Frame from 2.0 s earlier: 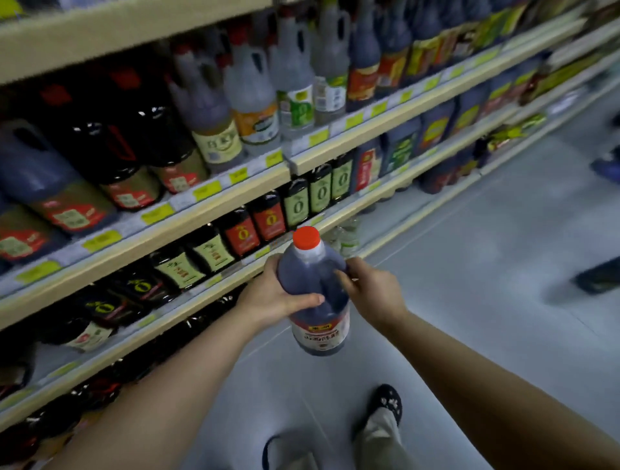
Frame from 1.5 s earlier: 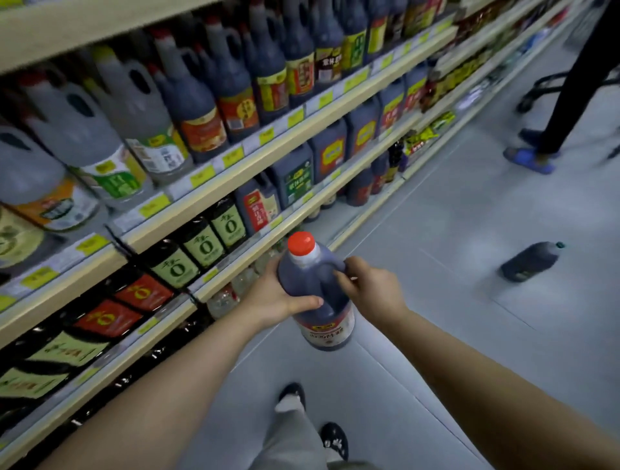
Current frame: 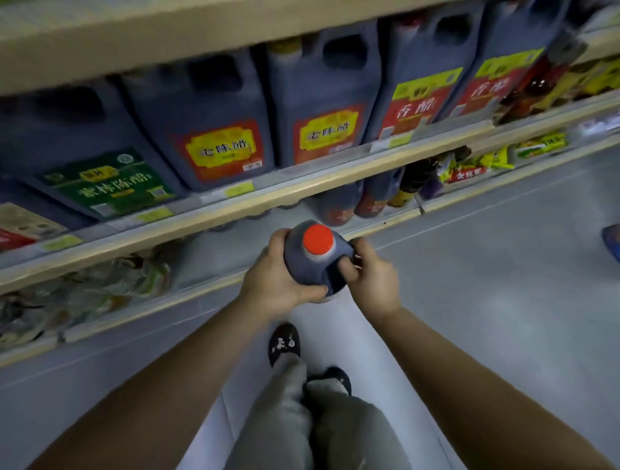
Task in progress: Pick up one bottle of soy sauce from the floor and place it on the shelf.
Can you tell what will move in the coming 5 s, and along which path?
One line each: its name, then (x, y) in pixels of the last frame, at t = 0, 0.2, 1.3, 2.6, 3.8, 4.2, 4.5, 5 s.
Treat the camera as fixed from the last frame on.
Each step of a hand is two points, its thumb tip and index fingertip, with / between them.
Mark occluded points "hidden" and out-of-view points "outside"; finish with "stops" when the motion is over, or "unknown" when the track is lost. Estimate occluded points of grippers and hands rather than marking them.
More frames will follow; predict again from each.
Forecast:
red-capped soy sauce jug: (318, 260) (312, 241) (308, 205) (306, 214) stops
left hand: (327, 292)/(298, 232) (321, 268)/(294, 220) (317, 216)/(297, 194) outside unknown
right hand: (340, 259)/(347, 250) (331, 242)/(335, 234) (324, 201)/(328, 197) outside unknown

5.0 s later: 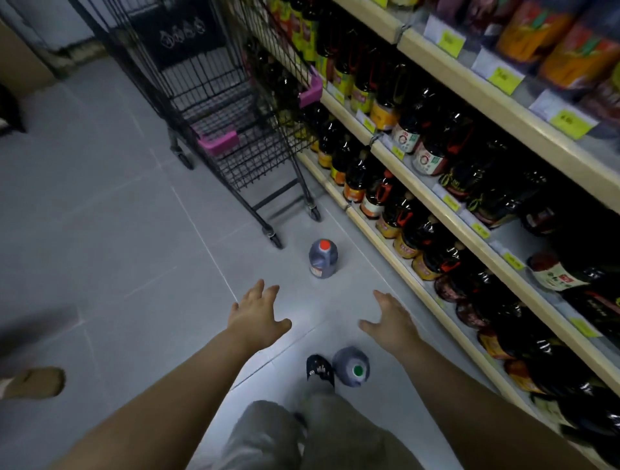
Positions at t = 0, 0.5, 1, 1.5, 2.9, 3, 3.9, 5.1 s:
red-capped soy sauce jug: (324, 259) (324, 259) (324, 259) (326, 255) (471, 428) (492, 460) outside hidden
left hand: (289, 318)/(274, 282) (281, 245)/(283, 225) (312, 257)/(309, 239) (315, 258)/(324, 242) (462, 433)/(507, 399) outside/(537, 434) outside unknown
right hand: (357, 319)/(376, 289) (329, 262)/(346, 257) (323, 267)/(336, 267) (328, 261)/(330, 262) outside outside outside unknown

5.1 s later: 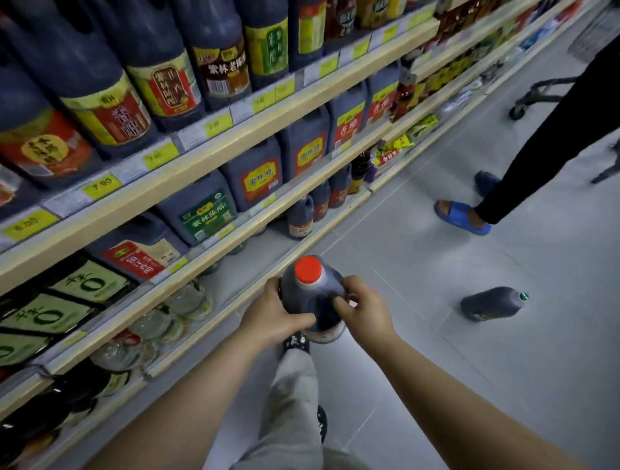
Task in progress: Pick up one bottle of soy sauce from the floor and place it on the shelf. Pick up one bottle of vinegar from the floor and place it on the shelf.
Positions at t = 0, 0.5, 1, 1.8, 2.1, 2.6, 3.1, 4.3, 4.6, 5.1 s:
red-capped soy sauce jug: (314, 297) (314, 230) (292, 237) (275, 233) (274, 229) (276, 228) (274, 225) (278, 230) stops
left hand: (313, 318)/(289, 280) (320, 250)/(297, 234) (299, 249)/(278, 237) (279, 240)/(259, 233) (276, 231)/(255, 226) (284, 232)/(259, 230) (290, 242)/(264, 243) (296, 257)/(267, 253) (296, 267)/(257, 270) (273, 419)/(213, 465)
right hand: (335, 300)/(336, 295) (328, 238)/(328, 234) (303, 238)/(303, 237) (285, 230)/(281, 224) (286, 230)/(284, 214) (303, 230)/(303, 223) (301, 234)/(312, 218) (302, 244)/(307, 227) (309, 256)/(304, 229) (271, 369)/(227, 326)

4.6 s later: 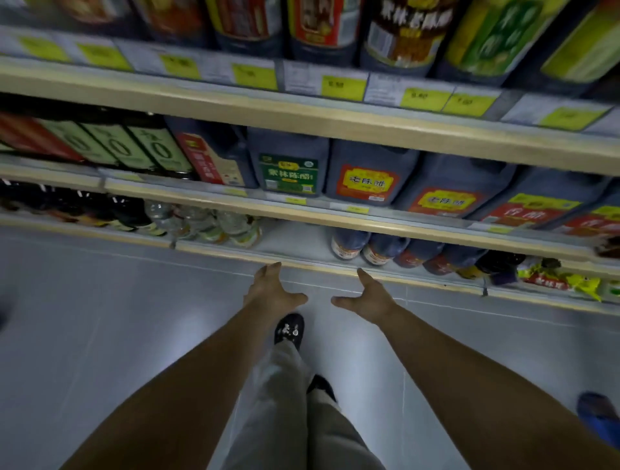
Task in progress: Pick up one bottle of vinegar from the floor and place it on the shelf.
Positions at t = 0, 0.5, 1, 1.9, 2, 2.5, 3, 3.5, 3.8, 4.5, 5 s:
left hand: (306, 295)/(276, 259) (113, 407)/(54, 378) outside outside outside outside outside outside outside outside outside
right hand: (329, 297)/(358, 267) (162, 364)/(183, 284) outside outside outside outside outside outside outside outside outside

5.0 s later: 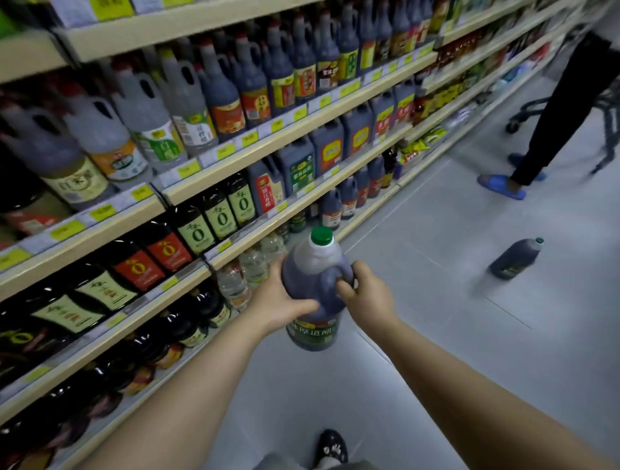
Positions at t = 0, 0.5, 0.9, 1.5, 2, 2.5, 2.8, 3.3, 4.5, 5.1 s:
green-capped vinegar jug: (316, 289) (352, 227) (367, 196) (351, 205) (324, 219) (314, 220) stops
left hand: (316, 303)/(289, 252) (355, 228)/(336, 200) (370, 195)/(350, 175) (363, 203)/(339, 197) (334, 223)/(315, 214) (322, 225)/(301, 218) (320, 220)/(303, 215) (344, 216)/(334, 214) (510, 166)/(503, 160) (591, 189)/(579, 182)
right hand: (339, 281)/(349, 283) (370, 217)/(376, 218) (381, 184)/(384, 178) (363, 200)/(366, 195) (335, 214)/(337, 212) (324, 217)/(325, 213) (326, 210)/(324, 205) (345, 214)/(346, 207) (536, 189)/(566, 187) outside

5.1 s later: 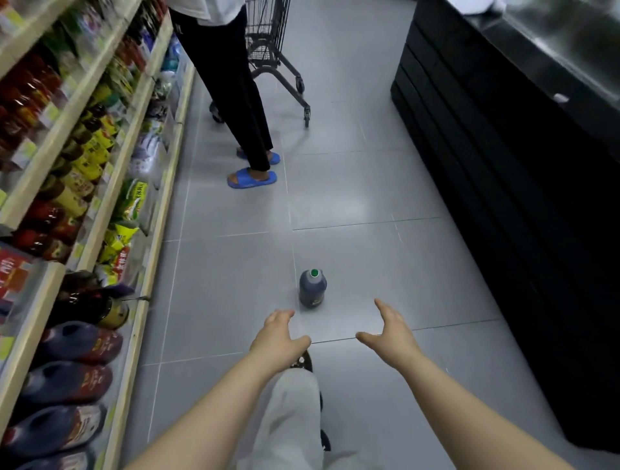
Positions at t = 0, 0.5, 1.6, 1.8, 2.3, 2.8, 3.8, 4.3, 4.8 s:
green-capped vinegar jug: (312, 288) (312, 288) (312, 288) (312, 287) (302, 282) (302, 283) (227, 420) outside outside
left hand: (306, 335)/(291, 307) (314, 257)/(299, 237) (325, 290)/(307, 291) (327, 284)/(298, 284) (316, 276)/(291, 275) (315, 274)/(289, 284) (265, 395)/outside outside outside
right hand: (356, 333)/(376, 298) (366, 251)/(370, 222) (331, 270)/(325, 261) (325, 272)/(321, 265) (309, 270)/(307, 270) (302, 265)/(303, 266) (203, 399)/(207, 390) outside outside

